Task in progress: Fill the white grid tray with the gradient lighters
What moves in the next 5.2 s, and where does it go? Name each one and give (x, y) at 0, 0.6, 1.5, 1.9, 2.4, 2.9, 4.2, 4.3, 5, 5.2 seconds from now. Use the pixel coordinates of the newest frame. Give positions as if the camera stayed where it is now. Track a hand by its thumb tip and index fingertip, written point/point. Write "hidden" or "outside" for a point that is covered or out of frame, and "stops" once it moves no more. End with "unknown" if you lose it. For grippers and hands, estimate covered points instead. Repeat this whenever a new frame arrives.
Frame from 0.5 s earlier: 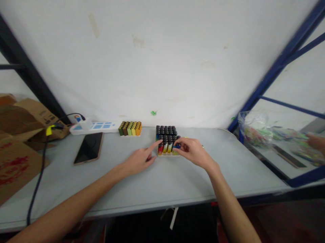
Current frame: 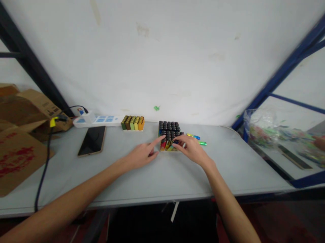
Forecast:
green-yellow gradient lighter: (201, 143) (201, 143) (198, 142) (195, 145) (175, 144) stops
right hand: (174, 145)/(172, 142) (170, 146)/(170, 141) (205, 147)/(203, 145) (200, 143)/(200, 141) (183, 145)/(176, 138) (174, 142)/(171, 137) (174, 145)/(172, 143) (174, 145)/(172, 143) (195, 144)/(193, 140) (196, 144)/(194, 140)

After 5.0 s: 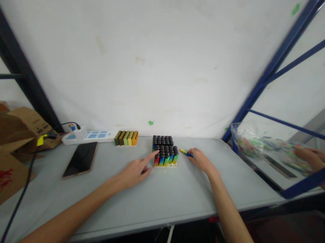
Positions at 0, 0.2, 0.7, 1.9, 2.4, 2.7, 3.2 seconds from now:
blue-yellow gradient lighter: (186, 153) (186, 154) (187, 161) (173, 159) (173, 160) (172, 160) hidden
left hand: (151, 169)/(157, 152) (151, 169)/(156, 152) (151, 169)/(157, 152) (151, 169)/(157, 152) (151, 169)/(157, 152) (151, 169)/(157, 152) (150, 149)/(153, 140)
right hand: (190, 158)/(187, 154) (191, 158)/(188, 154) (189, 159)/(185, 155) (175, 158)/(173, 155) (177, 161)/(173, 159) (173, 160)/(168, 156) (167, 164)/(168, 143)

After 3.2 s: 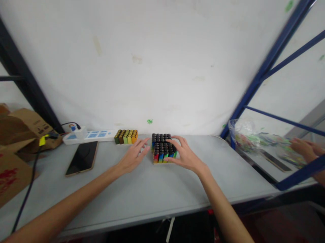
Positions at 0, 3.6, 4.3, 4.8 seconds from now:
left hand: (149, 147)/(152, 138) (147, 147)/(139, 153) (153, 146)/(153, 144) (99, 156)/(79, 155)
right hand: (166, 160)/(166, 141) (185, 135)/(187, 144) (159, 158)/(157, 142) (160, 155)/(158, 142)

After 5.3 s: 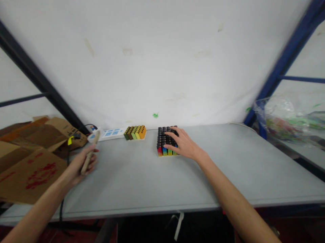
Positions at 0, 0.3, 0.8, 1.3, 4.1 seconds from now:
smartphone: (90, 153) (81, 154) (94, 156) (82, 162) (81, 172)
left hand: (96, 143)/(96, 153) (77, 145)/(93, 154) (102, 168)/(102, 148) (102, 177)/(93, 154) (84, 187)/(99, 152)

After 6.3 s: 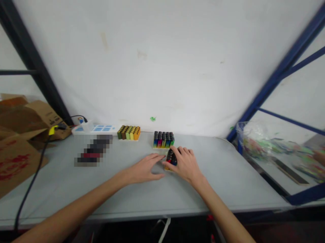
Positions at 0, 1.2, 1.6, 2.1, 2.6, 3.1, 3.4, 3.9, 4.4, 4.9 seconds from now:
white grid tray: (174, 164) (196, 158) stops
bunch of gradient lighters: hidden (203, 157) (205, 157) (206, 158) (206, 158) (206, 155) (205, 155) (206, 156) (207, 156) (211, 158)
left hand: (164, 176)/(167, 157) (201, 168)/(197, 143) (204, 169)/(199, 144) (203, 169)/(199, 143) (204, 168)/(197, 142) stops
right hand: (164, 163)/(171, 148) (195, 141)/(196, 147) (199, 141)/(198, 147) (197, 141)/(195, 144) (198, 142)/(196, 146) (205, 144)/(202, 147) (206, 144)/(203, 148) unknown

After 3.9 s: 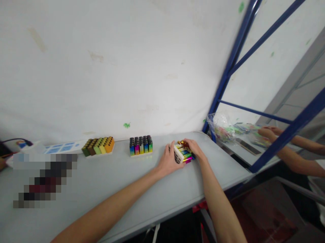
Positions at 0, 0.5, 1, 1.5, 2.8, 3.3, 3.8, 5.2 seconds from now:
white grid tray: (178, 155) (178, 155) (178, 155) (177, 154) (178, 154) (173, 155) (174, 154) (149, 171)
bunch of gradient lighters: (186, 152) (186, 152) (190, 153) (189, 153) (192, 152) (191, 152) (194, 152) (192, 154)
left hand: (184, 164)/(175, 141) (184, 164)/(175, 141) (185, 164)/(174, 140) (184, 164)/(175, 141) (185, 165)/(175, 141) (180, 165)/(170, 142) (181, 165)/(172, 141) (158, 188)/(152, 160)

